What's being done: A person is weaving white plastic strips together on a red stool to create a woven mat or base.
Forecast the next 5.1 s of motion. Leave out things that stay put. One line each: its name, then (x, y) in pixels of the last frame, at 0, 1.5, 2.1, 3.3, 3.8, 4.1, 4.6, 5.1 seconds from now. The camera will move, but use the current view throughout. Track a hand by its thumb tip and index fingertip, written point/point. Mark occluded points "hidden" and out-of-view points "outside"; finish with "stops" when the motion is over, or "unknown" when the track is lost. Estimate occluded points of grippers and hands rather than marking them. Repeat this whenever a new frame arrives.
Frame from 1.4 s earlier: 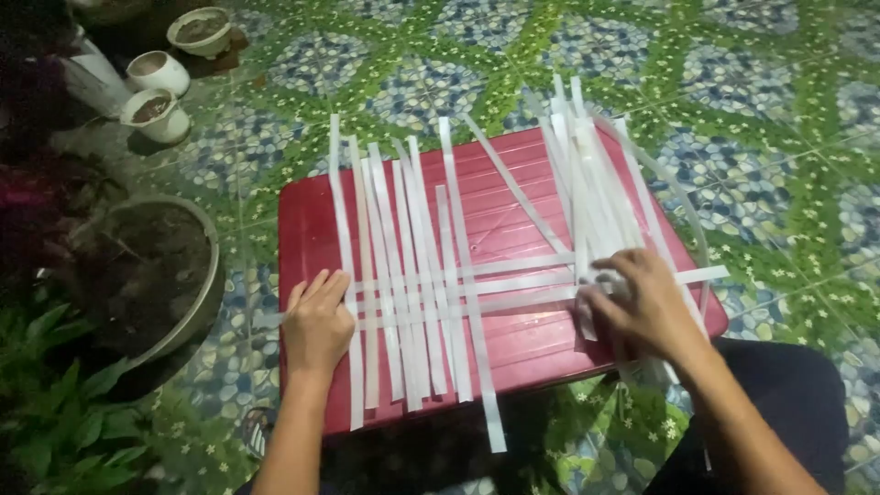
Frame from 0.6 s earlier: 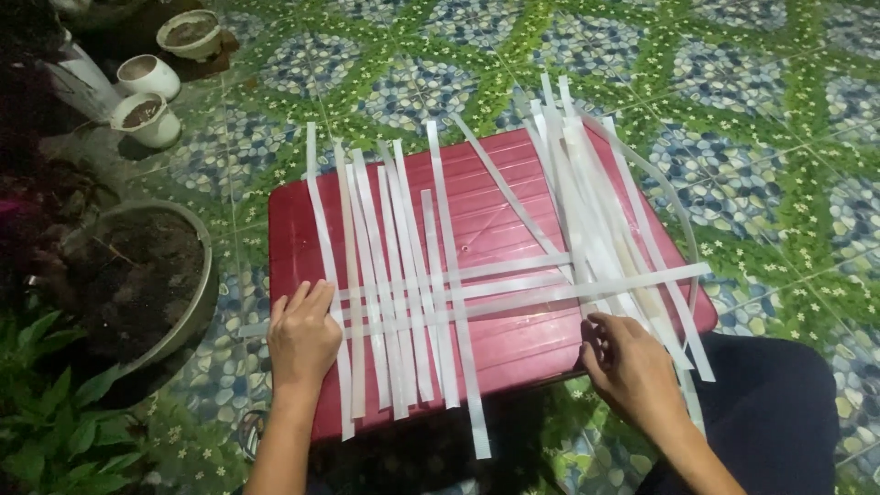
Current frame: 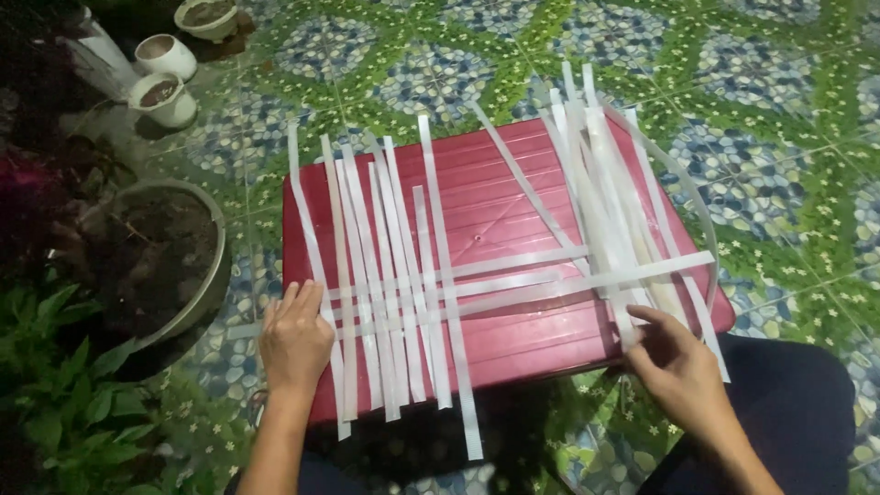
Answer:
white plastic weaving strip: (602, 234) hidden (604, 239) (598, 229) (595, 230) (591, 225) (577, 228) (587, 225)
long white plastic strip: (448, 285) (448, 285) (448, 285) (448, 285) (449, 264) (447, 261) (444, 258) (448, 267)
left hand: (304, 322)/(321, 288) (322, 285)/(340, 247) (390, 263)/(397, 246) (407, 265)/(417, 248) (419, 270)/(415, 245) (418, 264)/(415, 242) (415, 261)/(414, 240) (395, 261)/(395, 240)
right hand: (628, 341)/(624, 315) (676, 175)/(651, 149) (436, 236)/(435, 229) (456, 237)/(455, 231) (455, 240)/(448, 234) (450, 241)/(444, 235) (445, 241)/(439, 237) (438, 242)/(440, 234)

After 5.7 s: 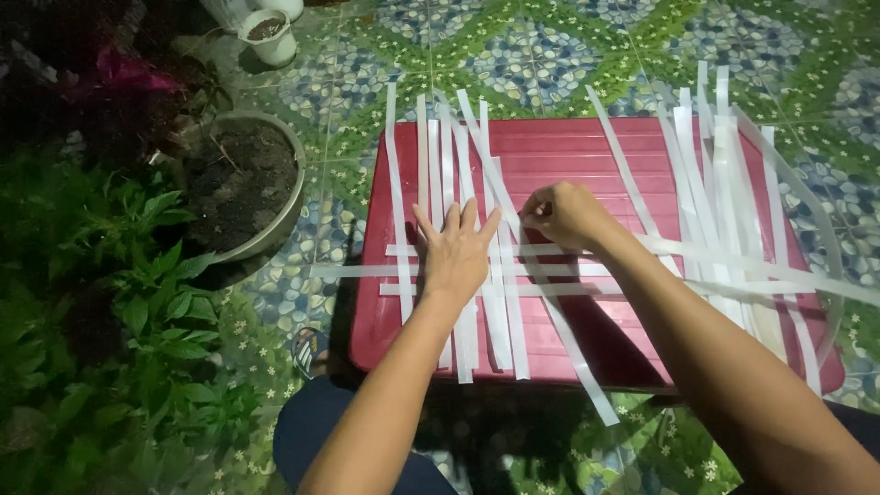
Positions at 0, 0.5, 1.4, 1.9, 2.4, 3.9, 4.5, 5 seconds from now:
white plastic weaving strip: (698, 253) (673, 227) (678, 251) (679, 258) (681, 248) (668, 234) stops
long white plastic strip: (528, 257) (528, 257) (533, 256) (531, 240) (541, 234) (556, 228) (529, 245) (526, 244)
left hand: (476, 241)/(497, 211) (473, 241)/(482, 214) (470, 240)/(482, 213) (469, 239)/(483, 212) (475, 242)/(503, 208) (470, 242)/(490, 218) (474, 248)/(488, 220) (467, 244)/(475, 214)
right hand: (526, 224)/(523, 218) (535, 230)/(521, 220) (530, 227)/(523, 217) (527, 218)/(527, 212) (530, 224)/(524, 216) (610, 298)/(613, 278) (538, 341)/(539, 320) (546, 318)/(544, 303)

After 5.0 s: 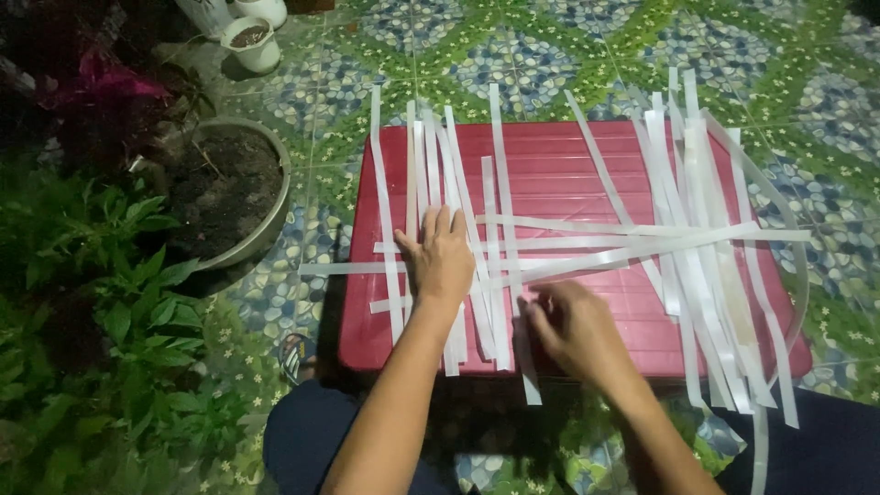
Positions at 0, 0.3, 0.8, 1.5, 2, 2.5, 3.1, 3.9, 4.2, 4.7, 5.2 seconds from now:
white plastic weaving strip: (641, 230) (646, 230) (640, 227) (620, 188) (606, 182) (605, 186) (602, 190) (612, 187) (613, 186) (612, 188) (620, 194)
left hand: (454, 243)/(461, 214) (457, 244)/(461, 217) (460, 243)/(462, 214) (456, 241)/(461, 210) (455, 239)/(460, 211) (441, 241)/(439, 212) stops
right hand: (531, 313)/(529, 299) (507, 230)/(501, 219) (487, 222)/(479, 221) (489, 223)/(480, 216) (490, 228)/(484, 213) (482, 228)/(475, 214) (466, 236)/(460, 230) (542, 208)/(529, 182) (566, 212)/(557, 204) (557, 201)/(551, 203) (569, 206)/(563, 200)

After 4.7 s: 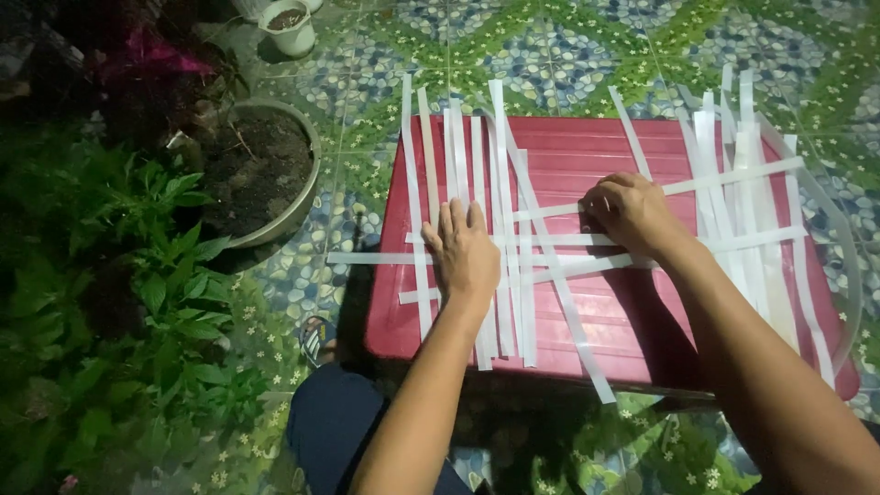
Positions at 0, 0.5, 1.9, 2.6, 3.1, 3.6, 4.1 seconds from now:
white plastic weaving strip: (655, 191) (662, 197) (654, 211) (668, 228) (647, 207) (648, 215) (638, 205)
right hand: (593, 202)/(586, 203) (605, 208)/(600, 201) (491, 220)/(486, 217) (503, 210)/(497, 204) (494, 213)/(486, 215) (489, 215)/(482, 213) (486, 219)/(481, 197)

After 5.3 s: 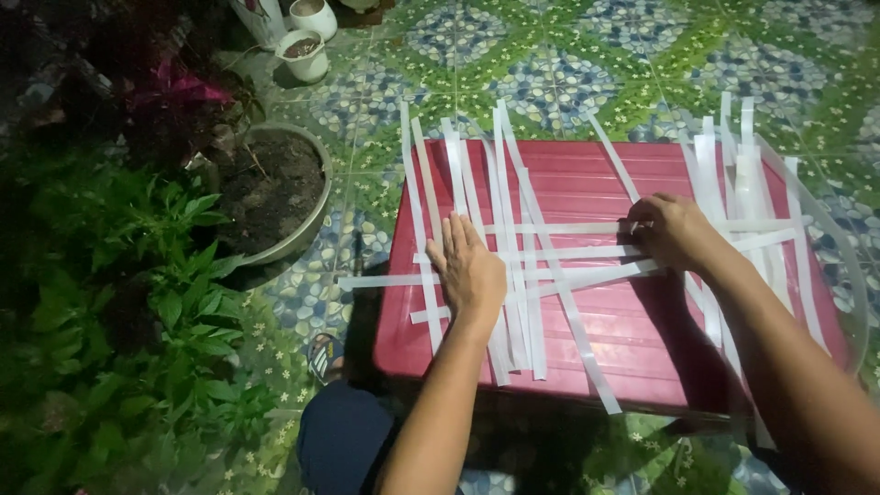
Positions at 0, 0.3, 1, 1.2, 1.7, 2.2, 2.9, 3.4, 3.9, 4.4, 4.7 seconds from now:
white plastic weaving strip: (639, 227) (637, 224) (633, 209) (633, 207) (618, 201) (613, 203) (615, 206) (593, 185) stops
left hand: (476, 260)/(461, 215) (475, 254)/(464, 220) (470, 251)/(451, 205) (472, 250)/(454, 200) (469, 255)/(446, 205) (473, 246)/(462, 208) (461, 241)/(441, 208) (454, 242)/(442, 214) (463, 246)/(461, 227) (464, 248)/(456, 230) (466, 250)/(462, 224)
right hand: (631, 231)/(631, 222) (552, 229)/(546, 208) (493, 239)/(492, 230) (494, 239)/(491, 230) (490, 234)/(488, 228) (488, 235)/(485, 226) (475, 240)/(469, 227) (470, 244)/(465, 236) (475, 242)/(473, 240) stops

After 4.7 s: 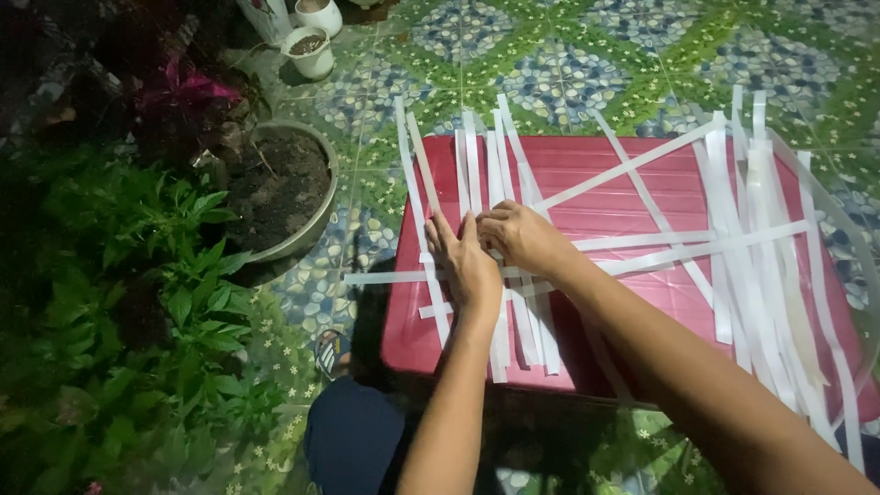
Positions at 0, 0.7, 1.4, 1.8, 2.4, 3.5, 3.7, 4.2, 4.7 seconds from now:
white plastic weaving strip: (594, 182) (596, 182) (595, 181) (595, 182) (600, 183) (591, 187) (595, 189) (598, 207) (587, 214)
left hand: (472, 247)/(468, 220) (465, 243)/(463, 220) (466, 245)/(468, 222) (457, 244)/(453, 224) (455, 245)/(463, 235) (455, 254)/(458, 226) (453, 254)/(457, 227) (453, 254)/(458, 228) (453, 251)/(449, 224)
right hand: (484, 238)/(483, 238) (480, 237)/(484, 243) (483, 236)/(482, 239) (483, 240)/(481, 238) (483, 234)/(470, 230) (650, 184)/(640, 168) (654, 184)/(634, 171) (641, 200)/(632, 193) (614, 216)/(607, 206)

